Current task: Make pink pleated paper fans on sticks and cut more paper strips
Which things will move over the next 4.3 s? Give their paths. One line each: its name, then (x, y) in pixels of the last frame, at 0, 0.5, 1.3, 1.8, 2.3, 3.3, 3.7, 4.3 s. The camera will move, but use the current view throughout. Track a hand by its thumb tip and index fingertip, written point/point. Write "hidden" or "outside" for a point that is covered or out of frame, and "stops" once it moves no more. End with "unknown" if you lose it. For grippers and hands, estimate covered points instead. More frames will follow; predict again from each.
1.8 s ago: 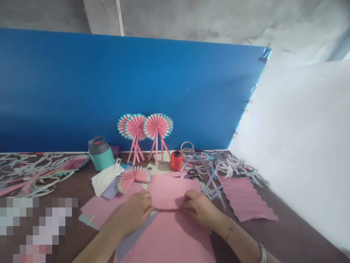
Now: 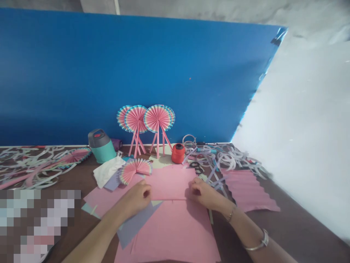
left hand: (147, 195)/(146, 200) (147, 197)/(153, 194) (146, 200)/(165, 197) (144, 198)/(160, 195) (137, 197)/(157, 191) (158, 199)/(161, 203) (158, 195)/(161, 198) (158, 197)/(161, 202)
right hand: (192, 194)/(196, 198) (191, 194)/(199, 194) (194, 197)/(203, 192) (185, 205)/(177, 189) (186, 201)/(182, 203) (191, 198)/(185, 198) (188, 194)/(185, 196) (190, 192)/(189, 195)

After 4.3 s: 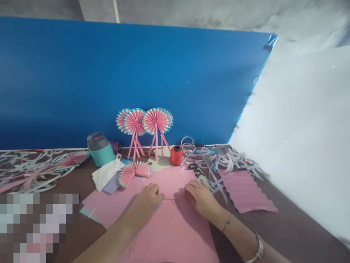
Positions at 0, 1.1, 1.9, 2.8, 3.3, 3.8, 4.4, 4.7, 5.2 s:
right hand: (189, 194)/(187, 197) (187, 194)/(183, 196) (186, 199)/(186, 201) (188, 196)/(178, 192) (180, 200)/(178, 199) (179, 203)/(175, 200) (194, 199)/(188, 199) (192, 194)/(189, 196) (188, 194)/(193, 197)

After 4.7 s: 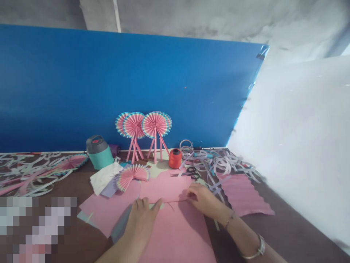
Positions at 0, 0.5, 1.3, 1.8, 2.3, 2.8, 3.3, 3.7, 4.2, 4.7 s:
left hand: (146, 211)/(160, 200) (151, 213)/(161, 204) (153, 218)/(168, 201) (153, 220)/(168, 202) (155, 218)/(167, 205) (160, 217)/(173, 205) (163, 218)/(175, 205) (156, 213)/(165, 203) (155, 209)/(159, 210) (151, 208)/(157, 208)
right hand: (190, 197)/(188, 199) (186, 198)/(191, 200) (183, 197)/(191, 198) (195, 201)/(193, 202) (193, 205)/(188, 208) (190, 205)/(189, 206) (183, 199)/(186, 188) (191, 204)/(189, 180) (182, 204)/(182, 205) (180, 201)/(181, 206)

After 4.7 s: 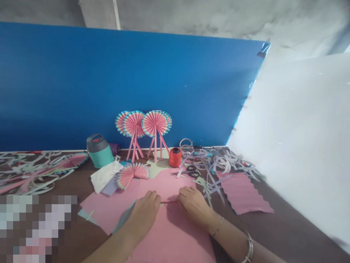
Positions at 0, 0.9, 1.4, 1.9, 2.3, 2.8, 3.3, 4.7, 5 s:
pink paper sheet with folded edge: (167, 190) (166, 191) (166, 190) (166, 191) (166, 190) (166, 189) (166, 189) (166, 175) (164, 181)
left hand: (151, 206)/(157, 206) (153, 204)/(156, 206) (158, 201)/(160, 209) (146, 208)/(155, 205) (147, 208)/(154, 207) (149, 203)/(155, 204) (151, 202)/(156, 204) (166, 187)/(166, 197) (172, 184)/(173, 191)
right hand: (180, 199)/(181, 204) (183, 200)/(180, 202) (184, 197)/(182, 200) (184, 201)/(184, 203) (184, 198)/(184, 202) (185, 195)/(182, 197) (184, 198)/(182, 200) (189, 184)/(186, 188) (183, 191)/(182, 195)

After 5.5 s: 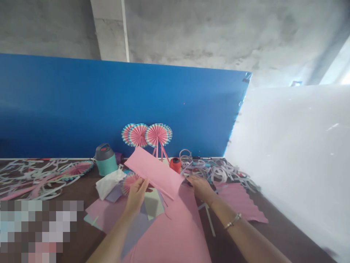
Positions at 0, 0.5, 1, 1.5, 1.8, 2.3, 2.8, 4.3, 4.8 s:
pink paper sheet with folded edge: (155, 172) (148, 169) (148, 171) (150, 172) (144, 167) (144, 169) (149, 172) stops
black-handled scissors: (188, 181) (199, 184) (180, 185) (180, 186) (183, 188) (176, 200) (175, 204) stops
left hand: (151, 179)/(153, 183) (147, 177)/(147, 179) (147, 179)/(148, 180) (152, 180)/(154, 183) (144, 176)/(145, 179) (141, 174)/(141, 179) (145, 176)/(146, 179) stops
right hand: (192, 184)/(187, 180) (206, 187)/(201, 188) (171, 186)/(176, 180) (169, 187)/(176, 183) (177, 187)/(179, 185) (172, 213)/(175, 207) (170, 217)/(173, 210) (169, 215)/(173, 210) (171, 213)/(173, 210)

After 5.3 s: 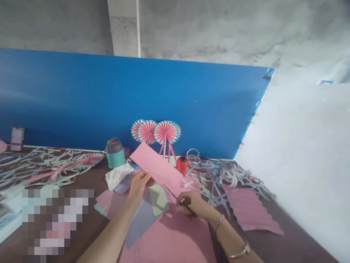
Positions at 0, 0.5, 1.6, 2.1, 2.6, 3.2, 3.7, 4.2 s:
pink paper sheet with folded edge: (156, 169) (156, 170) (160, 171) (161, 172) (161, 172) (162, 172) (163, 173) (165, 174)
black-handled scissors: (180, 202) (181, 202) (180, 203) (179, 202) (179, 202) (181, 203) (182, 205) (185, 208)
left hand: (153, 173)/(153, 176) (153, 173)/(153, 176) (156, 175)/(156, 179) (158, 176)/(157, 181) (158, 176)/(157, 181) (159, 178)/(158, 182) (161, 178)/(161, 183) (162, 180)/(161, 185)

